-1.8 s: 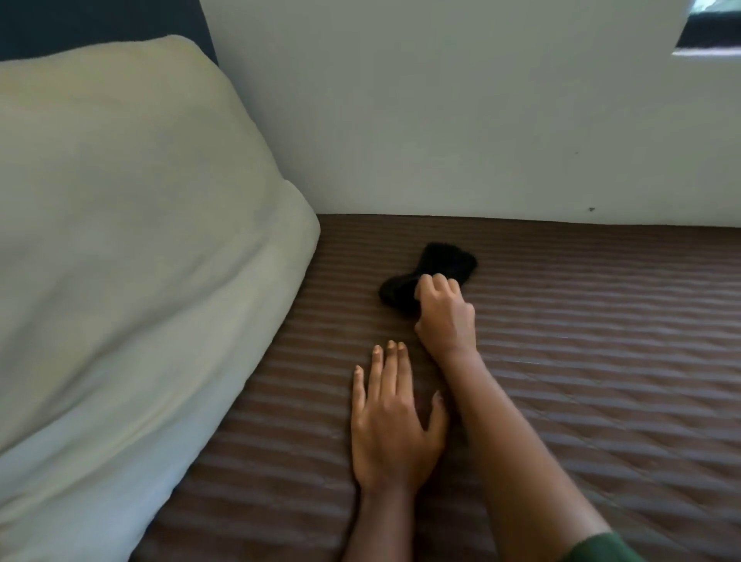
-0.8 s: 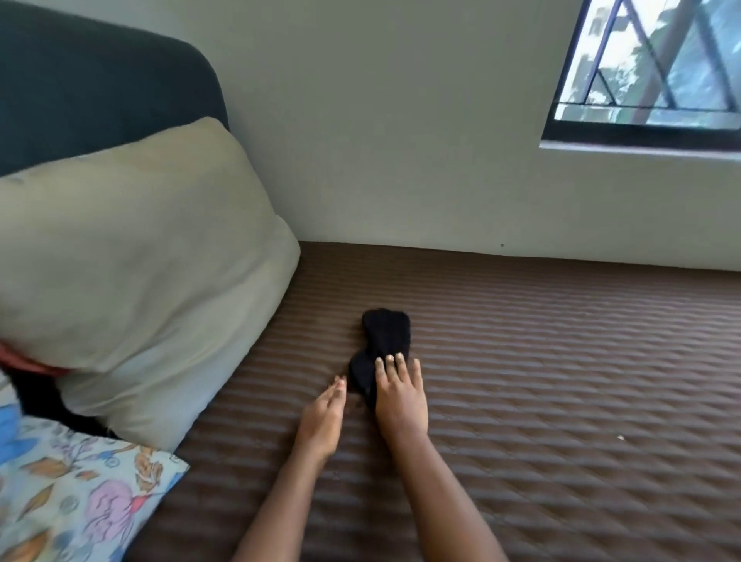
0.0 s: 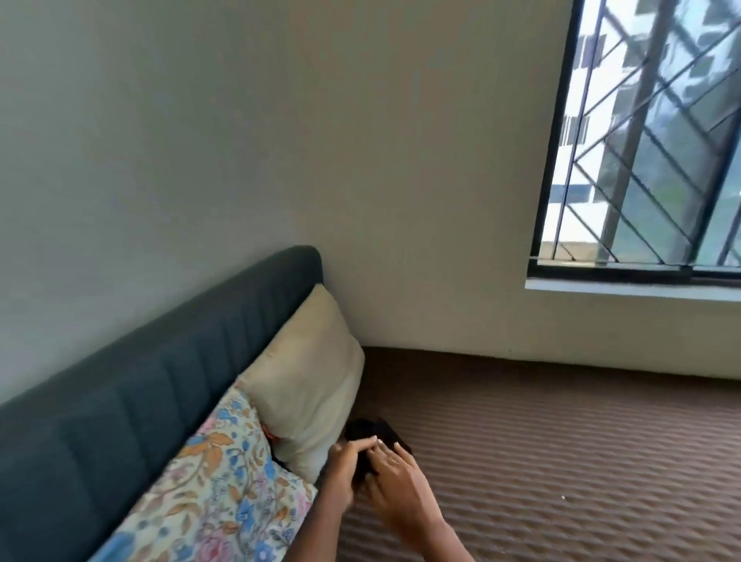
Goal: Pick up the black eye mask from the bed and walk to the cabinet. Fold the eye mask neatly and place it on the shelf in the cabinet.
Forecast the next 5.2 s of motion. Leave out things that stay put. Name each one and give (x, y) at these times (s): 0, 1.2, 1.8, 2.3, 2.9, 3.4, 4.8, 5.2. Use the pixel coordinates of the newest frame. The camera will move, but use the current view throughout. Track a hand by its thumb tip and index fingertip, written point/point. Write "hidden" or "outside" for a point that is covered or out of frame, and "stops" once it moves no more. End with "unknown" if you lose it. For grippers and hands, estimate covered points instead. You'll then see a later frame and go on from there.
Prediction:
black eye mask: (373, 444) outside outside hidden hidden hidden hidden hidden
left hand: (381, 443)/(381, 449) outside unknown
right hand: (369, 482)/(360, 460) outside outside unknown

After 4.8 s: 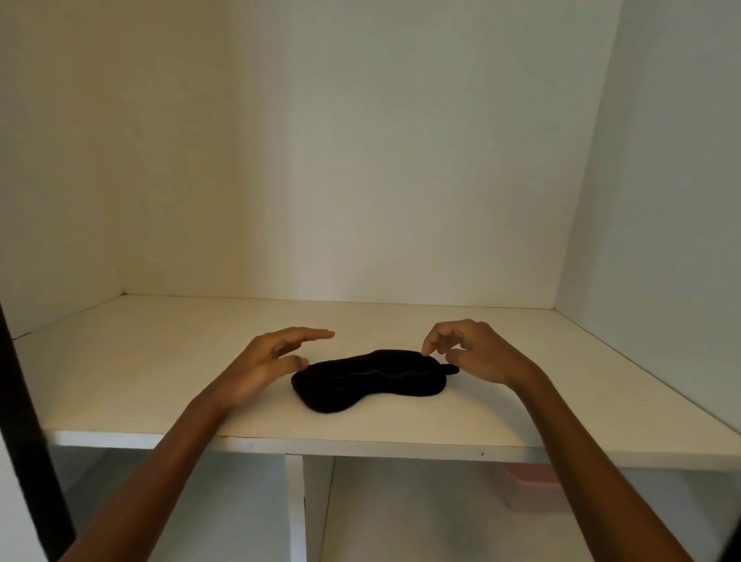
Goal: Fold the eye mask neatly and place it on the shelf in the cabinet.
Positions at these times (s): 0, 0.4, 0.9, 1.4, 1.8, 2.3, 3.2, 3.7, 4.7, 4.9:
black eye mask: (370, 378) (372, 377) (379, 375) (384, 375) (386, 374) (388, 374) (386, 373) (385, 374) (380, 370) (376, 368)
left hand: (311, 367)/(334, 338) (330, 388)/(349, 336) (369, 363)/(371, 322) (370, 379)/(375, 339) (376, 379)/(376, 336) (378, 382)/(378, 339) (374, 379)/(376, 344) (372, 381)/(374, 345) (393, 393)/(373, 341) (394, 394)/(374, 345)
right hand: (446, 353)/(425, 355) (391, 381)/(396, 376) (401, 382)/(399, 370) (436, 367)/(437, 366) (441, 360)/(450, 364) (435, 370)/(469, 374) (430, 376)/(435, 369) (412, 373)/(432, 373) (412, 378)/(441, 340) (408, 368)/(425, 324)

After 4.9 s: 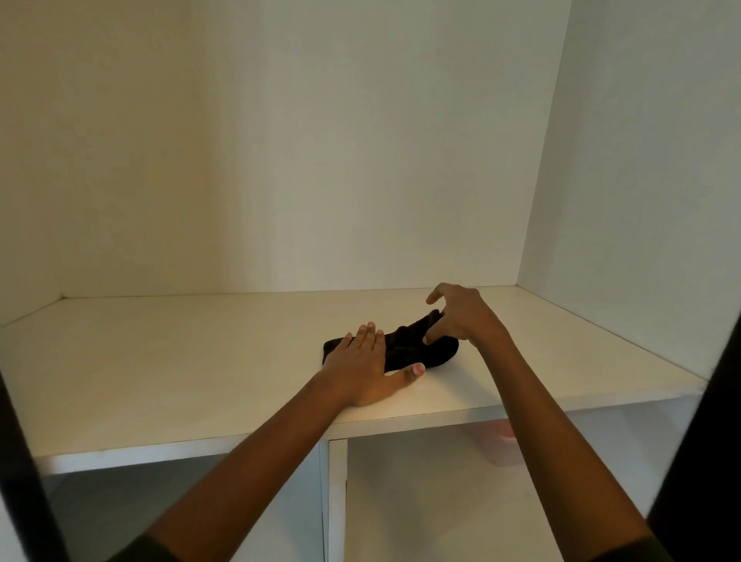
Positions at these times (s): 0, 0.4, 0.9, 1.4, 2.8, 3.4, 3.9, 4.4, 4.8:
black eye mask: (394, 349) (375, 342) (346, 355) (349, 358) (359, 354) (362, 311) (358, 348) stops
left hand: (417, 370)/(382, 327) (407, 354)/(393, 326) (328, 326)/(341, 320) (323, 343)/(330, 315) (326, 349)/(336, 348) (343, 289)/(341, 301) (346, 337)/(328, 308) (343, 347)/(339, 326) (340, 345)/(334, 328)
right hand: (424, 345)/(430, 303) (382, 311)/(373, 281) (348, 327)/(342, 305) (336, 361)/(340, 353) (393, 383)/(358, 347) (372, 296)/(377, 301) (370, 332)/(370, 322) (382, 344)/(376, 333) (380, 339)/(372, 322)

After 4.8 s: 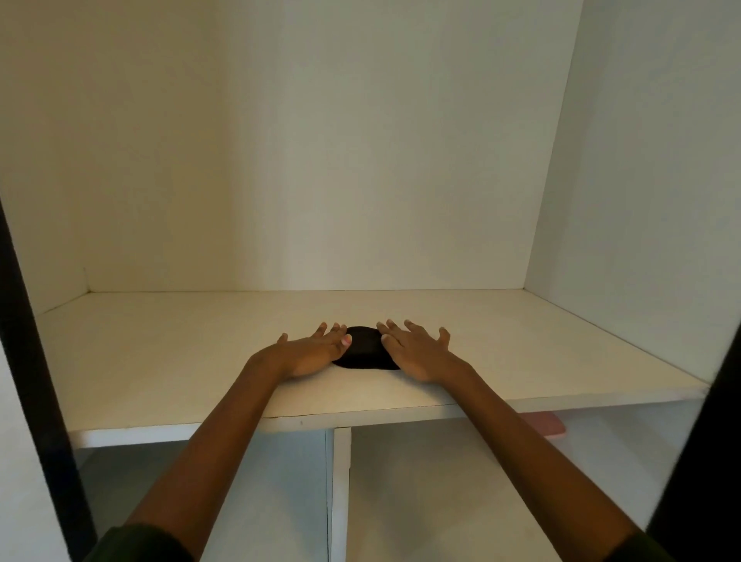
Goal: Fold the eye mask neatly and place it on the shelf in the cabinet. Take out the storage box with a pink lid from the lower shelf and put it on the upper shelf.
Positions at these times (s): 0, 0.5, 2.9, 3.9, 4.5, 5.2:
clear plastic storage box: (540, 444) (540, 444) (507, 497) (525, 529) (574, 551) (594, 452)
pink box lid: (541, 424) (541, 424) (507, 460) (523, 492) (571, 505) (612, 404)
left hand: (349, 339)/(344, 323) (354, 348)/(343, 324) (445, 451)/(459, 459) (433, 469)/(449, 481) (452, 461)/(483, 472) (484, 329)/(511, 330)
right hand: (387, 335)/(381, 320) (367, 345)/(365, 326) (541, 427)/(540, 422) (565, 435)/(569, 459) (630, 433)/(642, 462) (712, 357)/(687, 381)

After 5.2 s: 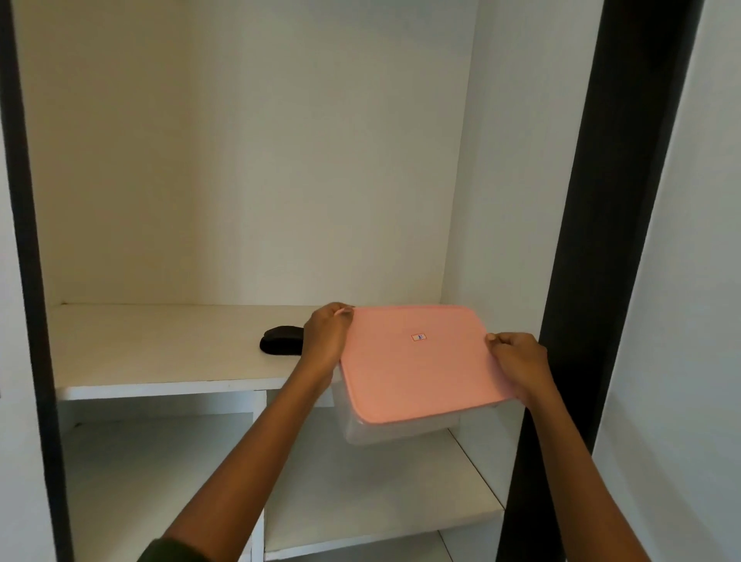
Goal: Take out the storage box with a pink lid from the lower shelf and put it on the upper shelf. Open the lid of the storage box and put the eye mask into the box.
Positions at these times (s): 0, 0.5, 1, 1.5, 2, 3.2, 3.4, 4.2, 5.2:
clear plastic storage box: (419, 394) (406, 332) (389, 326) (391, 330) (391, 330) (391, 325) (390, 325) (394, 325) (390, 319)
pink box lid: (424, 359) (406, 303) (387, 301) (390, 304) (389, 303) (391, 301) (389, 299) (397, 288) (459, 295)
left hand: (345, 312)/(361, 313) (348, 279)/(362, 276) (339, 286)/(346, 290) (328, 268)/(337, 289) (316, 289)/(341, 300) (318, 289)/(342, 299) (328, 284)/(346, 296) (331, 282)/(346, 294) (340, 291)/(343, 299)
right hand: (490, 332)/(484, 350) (462, 289)/(463, 302) (438, 293)/(439, 298) (411, 279)/(415, 284) (335, 286)/(336, 290) (337, 275)/(335, 278) (355, 278)/(350, 279) (408, 258)/(406, 260) (490, 272)/(491, 266)

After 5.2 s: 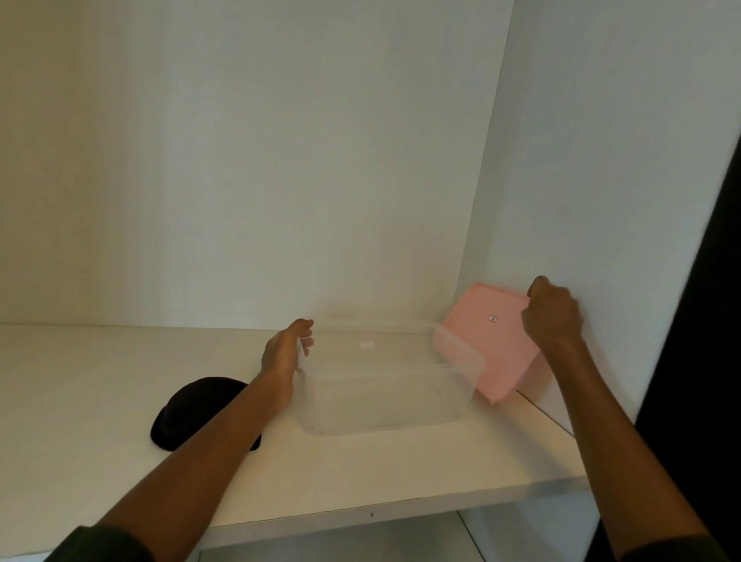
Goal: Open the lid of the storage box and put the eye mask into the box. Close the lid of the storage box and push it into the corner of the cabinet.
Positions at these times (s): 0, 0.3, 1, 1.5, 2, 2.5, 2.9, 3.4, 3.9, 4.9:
black eye mask: (204, 413) (204, 413) (204, 413) (204, 413) (204, 413) (210, 417) (205, 373) (347, 304) (382, 370) (384, 389)
pink box lid: (491, 338) (485, 347) (475, 358) (483, 359) stops
left hand: (309, 323)/(315, 334) (308, 323)/(314, 334) (309, 322)/(314, 333) (301, 307)/(312, 323) (228, 342)/(198, 343) (192, 417)/(151, 419) (187, 365)/(167, 365) (317, 292)/(304, 306) (354, 349)/(342, 349) (371, 349)/(352, 351)
right hand: (540, 308)/(540, 297) (535, 327)/(536, 313) (532, 338)/(531, 322) (521, 313)/(516, 304) (272, 315)/(260, 319) (240, 397)/(244, 362) (225, 351)/(254, 310) (352, 289)/(370, 260) (382, 356)/(393, 350) (509, 326)/(515, 325)

